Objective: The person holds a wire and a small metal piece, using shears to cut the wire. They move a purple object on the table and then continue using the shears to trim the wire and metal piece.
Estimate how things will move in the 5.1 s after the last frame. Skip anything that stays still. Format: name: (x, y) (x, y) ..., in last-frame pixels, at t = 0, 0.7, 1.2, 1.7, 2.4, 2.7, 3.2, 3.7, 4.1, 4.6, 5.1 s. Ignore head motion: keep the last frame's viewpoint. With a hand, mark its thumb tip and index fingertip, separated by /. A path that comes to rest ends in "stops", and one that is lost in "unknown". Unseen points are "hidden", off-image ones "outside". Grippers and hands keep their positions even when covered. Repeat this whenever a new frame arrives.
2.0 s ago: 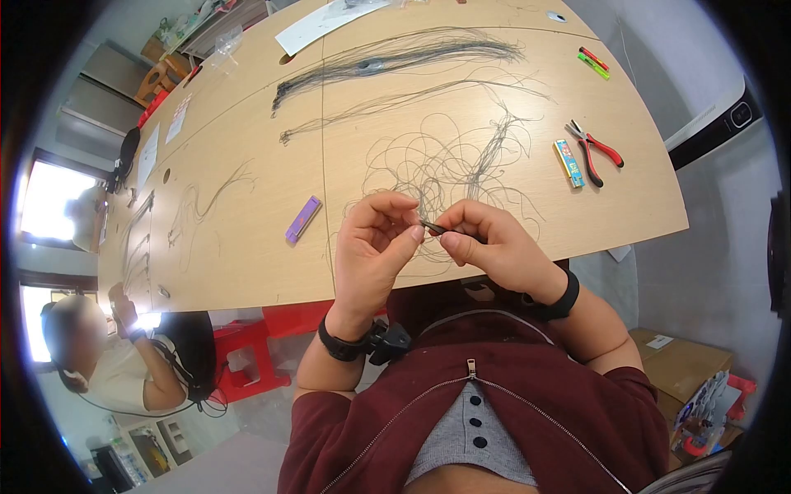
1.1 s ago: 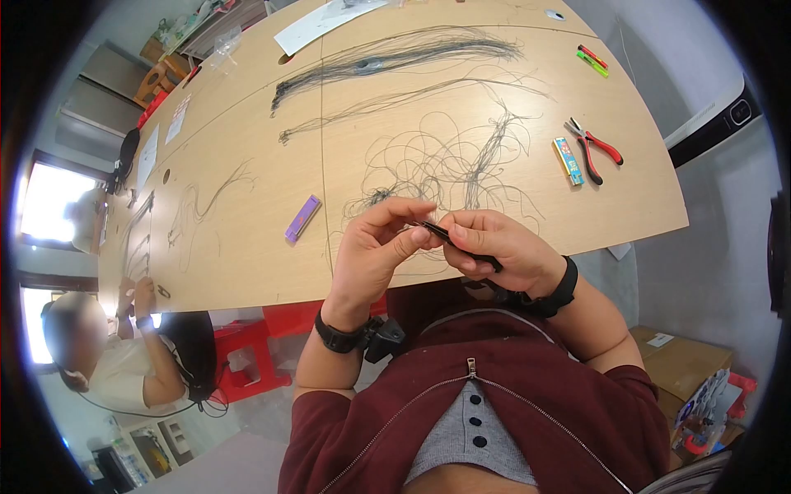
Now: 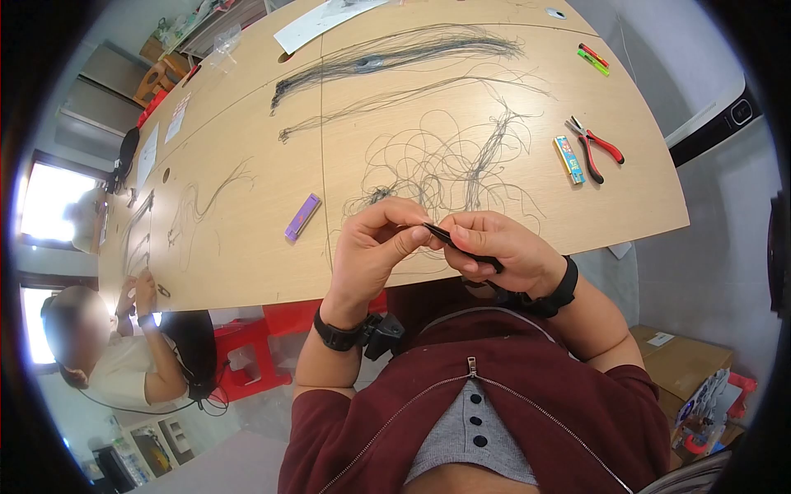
left hand: (425, 232)/(426, 226) (421, 230)/(423, 226) (421, 231)/(424, 226) (416, 225)/(421, 220) (419, 230)/(420, 222) (411, 223)/(417, 215) (418, 225)/(419, 217) (413, 227)/(413, 223) (419, 229)/(422, 221) (417, 227)/(417, 222) (417, 235)/(417, 231)

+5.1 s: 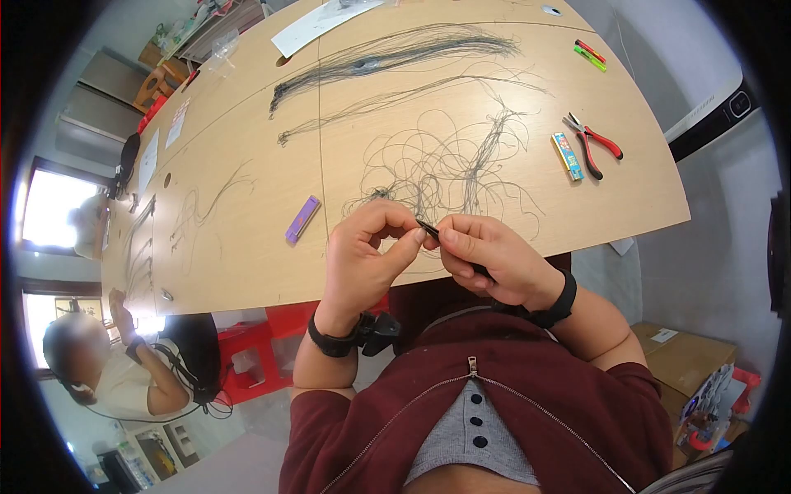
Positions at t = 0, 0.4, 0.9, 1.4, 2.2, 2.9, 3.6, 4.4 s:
black thread snips: (454, 246) (449, 240) (452, 237) (467, 220) (479, 200) (455, 227) (452, 236) (452, 240)
left hand: (416, 235)/(416, 231) (414, 232)/(410, 227) (414, 232)/(411, 228) (421, 234)/(420, 228) (417, 230)/(418, 223) (406, 228)/(404, 222) stops
right hand: (446, 229)/(432, 251) (437, 247)/(432, 240) (437, 243)/(435, 237) (436, 231)/(432, 214) (456, 204)/(449, 210) (445, 239)/(437, 212) (444, 250)/(435, 227) (450, 229)/(433, 243)

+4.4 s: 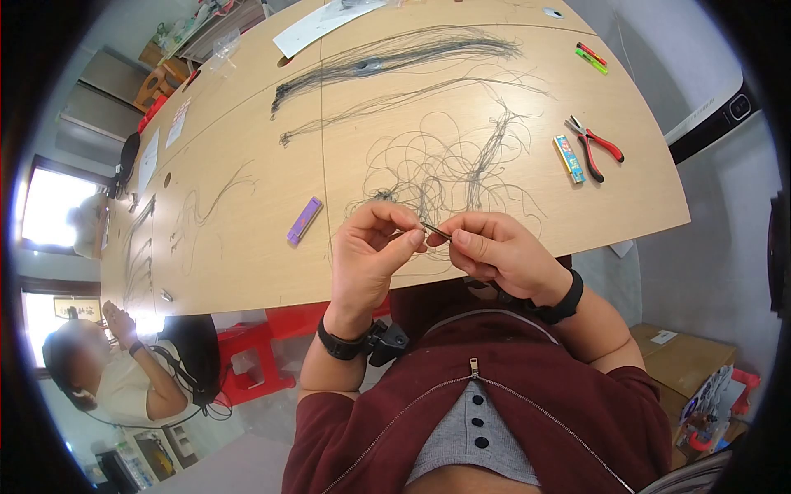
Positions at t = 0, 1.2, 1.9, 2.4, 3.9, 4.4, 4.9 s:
black thread snips: (457, 242) (460, 253) (460, 242) hidden (465, 218) (465, 209) (515, 150)
thin wire with small metal clasp: (423, 227) (420, 233) (418, 217) (427, 232) (438, 227) (439, 216) (402, 157)
left hand: (418, 234)/(414, 220) (420, 240)/(424, 236) (413, 225)/(411, 215) (419, 236)/(416, 231) (427, 242)/(430, 226) (414, 235)/(423, 217) (287, 175)/(287, 169)
right hand: (456, 231)/(439, 246) (456, 234)/(441, 257) (455, 224)/(432, 243) (473, 203)/(451, 202) (440, 231)/(439, 229) (440, 225)/(446, 221) (487, 166)/(493, 168)

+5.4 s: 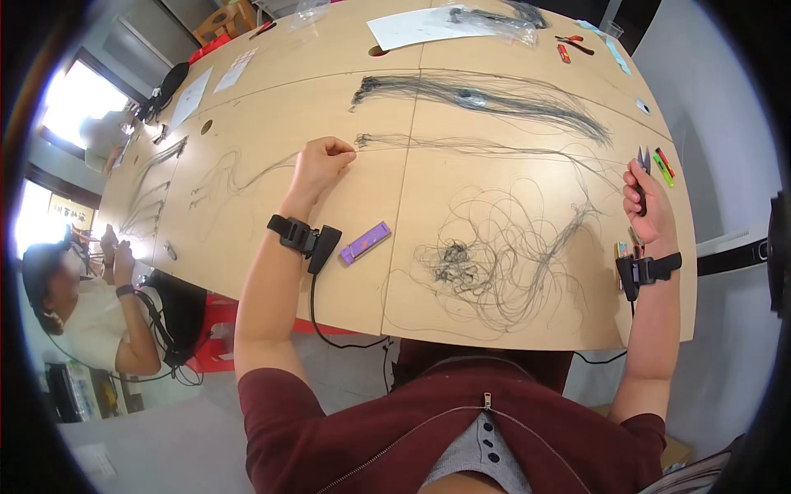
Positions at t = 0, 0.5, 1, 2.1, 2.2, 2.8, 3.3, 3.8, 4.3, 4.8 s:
black thread snips: (643, 180) (650, 173) (584, 227) (580, 234) (579, 233) (576, 238) (572, 240) (570, 242) stops
left hand: (354, 155)/(353, 155) (350, 145)/(351, 145) (433, 263)/(433, 256) (463, 256)/(459, 249) (473, 254)/(473, 245) (472, 263)/(470, 250) (464, 254)/(466, 246) stops
right hand: (635, 162)/(634, 171) (645, 157)/(636, 147) (568, 220)/(563, 207) (568, 236)/(561, 228) (568, 237)/(561, 229) (565, 242)/(558, 229) (561, 243)/(555, 232) (560, 245)/(555, 235) stops

